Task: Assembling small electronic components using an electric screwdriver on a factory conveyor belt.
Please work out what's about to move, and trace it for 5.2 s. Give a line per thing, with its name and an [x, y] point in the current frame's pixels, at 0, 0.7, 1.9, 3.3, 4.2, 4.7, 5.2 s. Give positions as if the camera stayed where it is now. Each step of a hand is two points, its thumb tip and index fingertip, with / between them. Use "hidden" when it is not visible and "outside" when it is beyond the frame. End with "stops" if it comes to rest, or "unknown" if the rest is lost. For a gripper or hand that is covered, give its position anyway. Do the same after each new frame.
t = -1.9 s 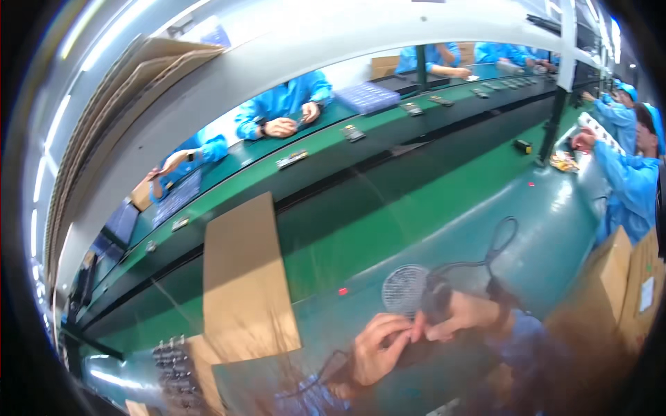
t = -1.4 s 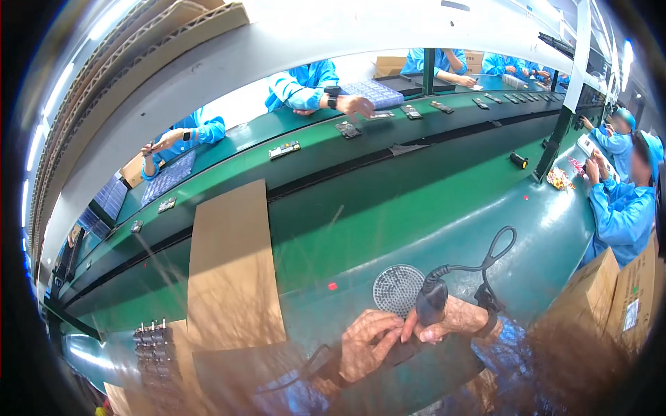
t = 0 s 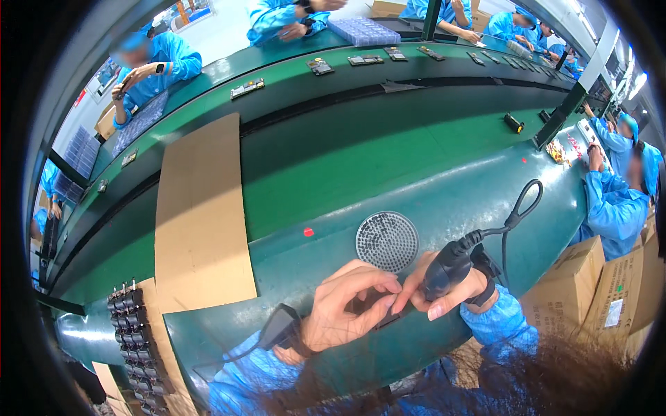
black corded electric screwdriver: [445, 270] [431, 274] [399, 274] [496, 309] [491, 290] [488, 284] [485, 279]
left hand: [386, 300]/[392, 273] [376, 299]/[395, 283] [403, 310]/[401, 270] [483, 328]/[489, 294] [483, 313]/[480, 277] [480, 310]/[478, 274] [479, 304]/[474, 270]
right hand: [429, 319]/[403, 309] [419, 322]/[380, 288] [400, 321]/[381, 305] [402, 344]/[397, 337] [398, 333]/[394, 325] stops

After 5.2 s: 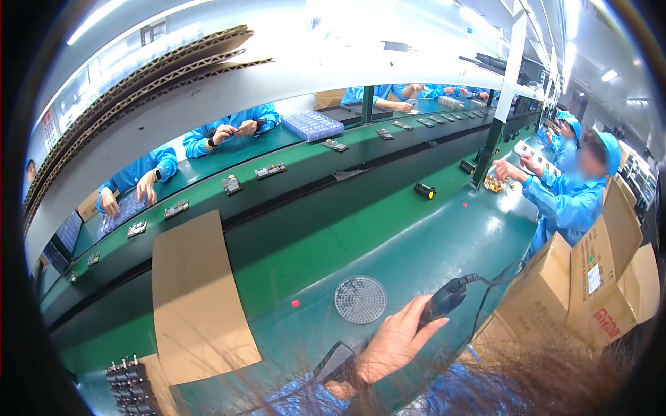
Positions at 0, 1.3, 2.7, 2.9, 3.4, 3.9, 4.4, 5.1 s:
black corded electric screwdriver: [441, 303] [444, 316] [456, 324] [448, 312] [441, 254] [421, 242] [419, 241] [414, 239]
left hand: [442, 322]/[431, 299] [436, 339]/[430, 319] [441, 335]/[437, 318] [414, 322]/[409, 316] [354, 313]/[352, 292] [327, 312]/[326, 297] [383, 402]/[391, 391] [372, 379]/[378, 358]
right hand: [392, 379]/[387, 374] [452, 366]/[445, 369] [489, 293]/[486, 310] [496, 268]/[493, 289] [456, 210]/[452, 227] [421, 234]/[416, 210] [426, 222]/[411, 214] [420, 232]/[392, 220]

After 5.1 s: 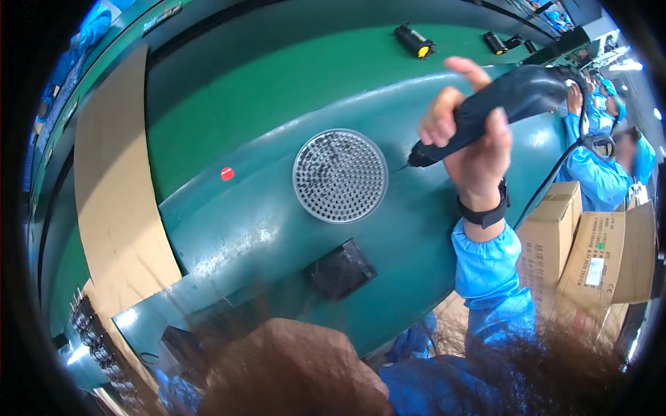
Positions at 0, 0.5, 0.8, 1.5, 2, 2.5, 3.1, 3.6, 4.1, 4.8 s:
black corded electric screwdriver: [486, 111] [500, 120] [485, 113] [497, 112] [475, 107] [529, 145] [472, 133] [484, 144] [491, 245] [484, 250]
black module with yellow gear and ribbon cable: [414, 41] [414, 41] [381, 64] [338, 276] [322, 270] [363, 257] [371, 254] stops
left hand: [363, 381]/[382, 359] [398, 71]/[426, 30] [373, 66]/[408, 51] [345, 300]/[333, 253] [327, 297]/[316, 253] [361, 290]/[361, 247] stops
right hand: [509, 108]/[448, 59] [481, 121]/[461, 111] [466, 111]/[457, 109] [482, 117]/[475, 90] [462, 127]/[444, 100] [580, 183]/[476, 126] [531, 170]/[422, 119] [548, 182]/[446, 122] [555, 274]/[467, 229] [535, 282]/[440, 240]

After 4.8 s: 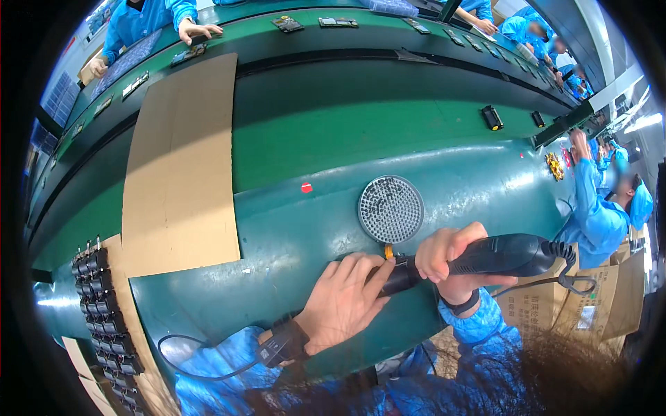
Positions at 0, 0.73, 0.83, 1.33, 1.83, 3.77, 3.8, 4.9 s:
black corded electric screwdriver: [485, 258] [484, 194] [483, 193] [478, 194] [498, 217] [470, 264] [471, 264] [477, 220]
left hand: [383, 300]/[390, 263] [382, 300]/[390, 263] [382, 300]/[390, 264] [382, 300]/[390, 262] [382, 299]/[384, 258] [384, 300]/[380, 259] stops
right hand: [523, 283]/[455, 250] [533, 217]/[468, 178] [532, 215]/[467, 177] [521, 215]/[454, 179] [551, 240]/[490, 199] [519, 292]/[444, 259] [519, 291]/[445, 260] [514, 191]/[498, 188]

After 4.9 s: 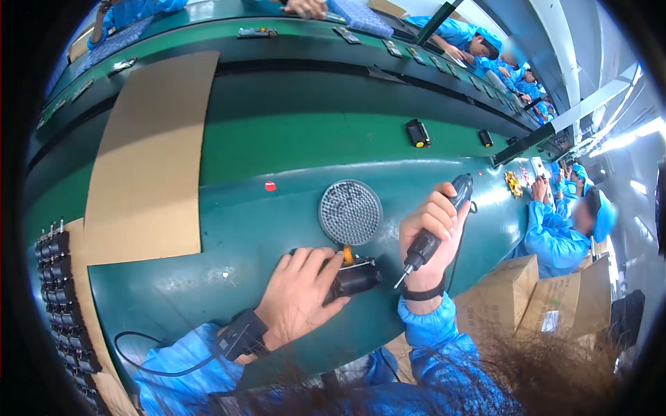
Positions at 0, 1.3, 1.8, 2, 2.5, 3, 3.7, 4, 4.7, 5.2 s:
black corded electric screwdriver: [437, 224] [448, 211] [458, 198] [457, 196] [459, 203] [439, 194] [445, 187] [439, 192] [456, 215] [459, 222]
black module with yellow gear and ribbon cable: [355, 278] [355, 278] [360, 285] [338, 276] [274, 296] [235, 360] [104, 382] [98, 381] hidden hidden
left hand: [342, 301]/[340, 257] [341, 304]/[348, 263] [349, 306]/[354, 267] [334, 303]/[327, 258] [278, 321]/[293, 296] [250, 384]/[204, 338] [115, 386]/[92, 383] unknown
right hand: [474, 198]/[458, 193] [473, 194]/[461, 179] [483, 197]/[443, 180] [479, 192]/[444, 178] [484, 200]/[449, 184] [453, 186]/[423, 180] [459, 184]/[429, 173] [456, 187]/[426, 176] [487, 207]/[458, 199] [491, 216]/[457, 203]

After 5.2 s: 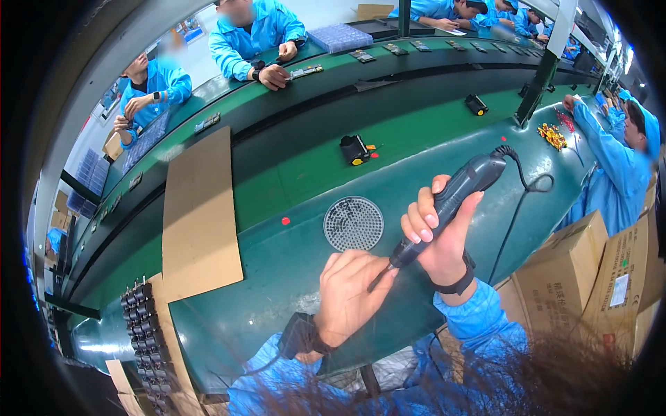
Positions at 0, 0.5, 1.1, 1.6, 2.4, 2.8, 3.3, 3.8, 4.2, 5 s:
black corded electric screwdriver: [445, 208] [450, 208] [458, 209] [464, 213] [438, 217] [396, 235] [400, 280] [396, 278] [385, 244] [453, 195]
black module with yellow gear and ribbon cable: [354, 150] [354, 150] [354, 150] [354, 150] [354, 150] [354, 150] [354, 150] [354, 150] [354, 150] [279, 181]
left hand: [394, 276]/[386, 266] [396, 275]/[391, 268] [399, 281]/[396, 277] [401, 282]/[402, 274] [421, 255]/[441, 222] [424, 246]/[408, 221] [438, 285]/[419, 259] [427, 285]/[411, 266] [395, 252]/[372, 229] [280, 196]/[283, 169]
right hand: [486, 190]/[437, 190] [488, 188]/[445, 190] [501, 185]/[465, 180] [509, 191]/[473, 183] [478, 183]/[426, 195] [441, 268]/[447, 244] [400, 293]/[403, 274] [401, 288]/[406, 267] [453, 277]/[379, 253] [445, 206]/[441, 179]

